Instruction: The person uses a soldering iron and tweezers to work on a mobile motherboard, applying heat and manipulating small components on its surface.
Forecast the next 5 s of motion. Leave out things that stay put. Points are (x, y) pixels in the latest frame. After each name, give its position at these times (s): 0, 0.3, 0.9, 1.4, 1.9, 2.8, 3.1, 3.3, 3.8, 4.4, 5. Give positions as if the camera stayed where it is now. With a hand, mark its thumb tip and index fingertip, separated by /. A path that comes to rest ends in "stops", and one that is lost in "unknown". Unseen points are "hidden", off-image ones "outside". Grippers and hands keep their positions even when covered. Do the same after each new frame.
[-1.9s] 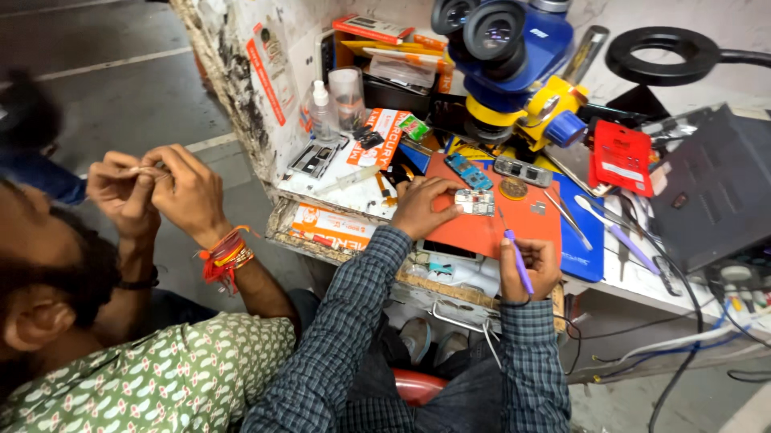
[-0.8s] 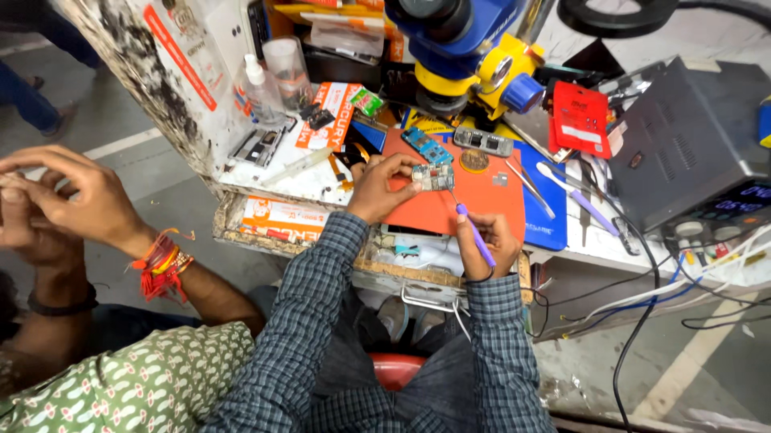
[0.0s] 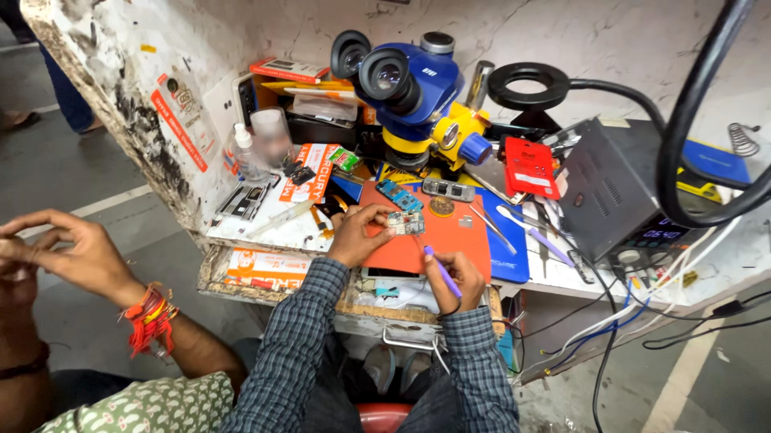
purple soldering iron: (437, 265) (437, 264) (439, 262) (440, 263) (437, 266) (437, 269) (436, 268) (435, 268) (437, 269) (436, 269) (475, 259)
right hand: (429, 256)/(438, 260) (428, 256)/(438, 260) (429, 254)/(438, 259) (431, 255)/(439, 260) (428, 260)/(438, 263) (428, 261)/(437, 264) (428, 262)/(437, 265) (428, 263)/(437, 265) (431, 262)/(439, 266) (428, 263)/(436, 266) (468, 258)/(475, 252)

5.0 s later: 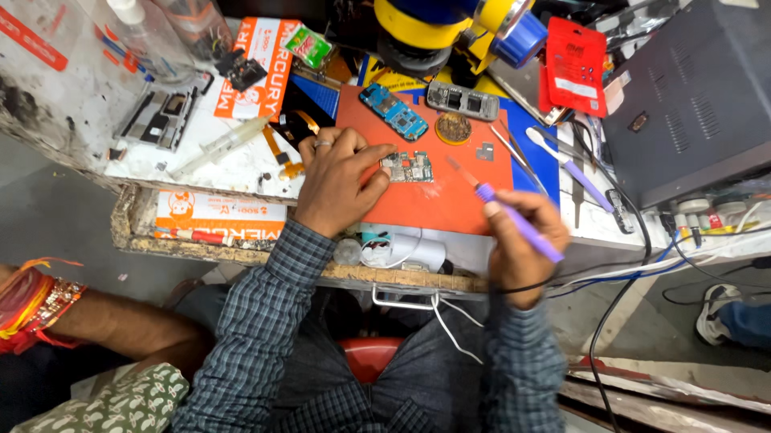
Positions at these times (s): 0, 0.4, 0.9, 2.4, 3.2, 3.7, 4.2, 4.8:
purple soldering iron: (504, 209) (501, 163) (491, 174) (489, 177) hidden hidden (482, 154) (489, 148)
left hand: (387, 173)/(390, 151) (395, 177)/(393, 152) (392, 178)/(394, 153) (393, 179)/(392, 156) (390, 176)/(391, 152) (394, 176)/(395, 152) (393, 173)/(385, 145) (230, 146)/(195, 123)
right hand: (493, 207)/(504, 198) (502, 151)/(495, 159) (485, 168)/(483, 169) (483, 171)/(481, 172) outside/(697, 415) outside/(711, 408) (482, 147)/(478, 151) (487, 140)/(483, 145)

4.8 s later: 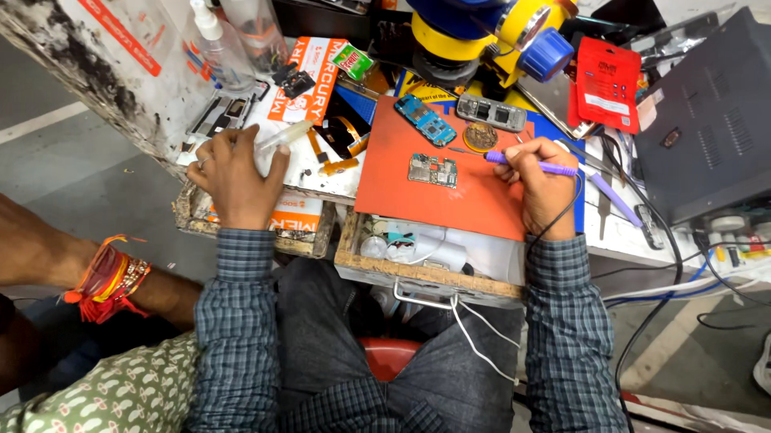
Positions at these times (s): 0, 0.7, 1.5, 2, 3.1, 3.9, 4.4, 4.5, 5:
clear flux syringe: (275, 142) (357, 197) (398, 202) (402, 201) (289, 156) stops
left hand: (284, 150)/(257, 129) (352, 202)/(333, 194) (402, 204)/(382, 203) (407, 202)/(386, 197) (303, 162)/(267, 154) (394, 320)/(368, 286) (394, 351)/(385, 333) stops

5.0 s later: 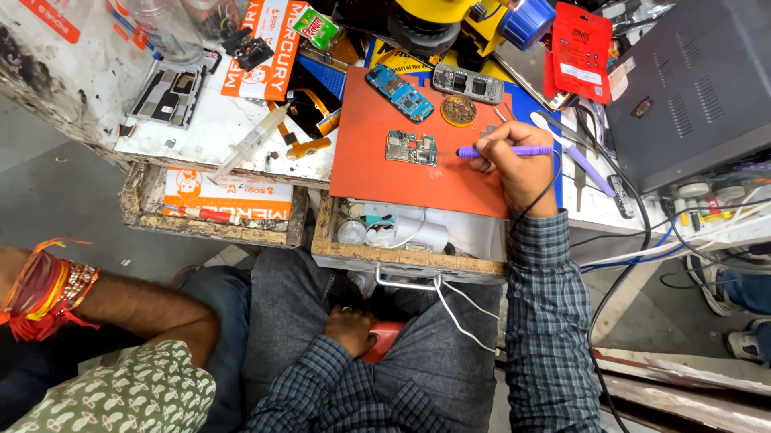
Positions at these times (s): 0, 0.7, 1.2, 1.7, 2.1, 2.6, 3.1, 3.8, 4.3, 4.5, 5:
right hand: (487, 142)/(483, 147) (489, 139)/(484, 145) (497, 138)/(490, 144) (500, 134)/(495, 144) (502, 138)/(495, 143) (493, 139)/(486, 145) (495, 141)/(486, 147) (494, 140)/(485, 146) (491, 140)/(485, 147) (489, 139)/(485, 146) (484, 139)/(480, 146)

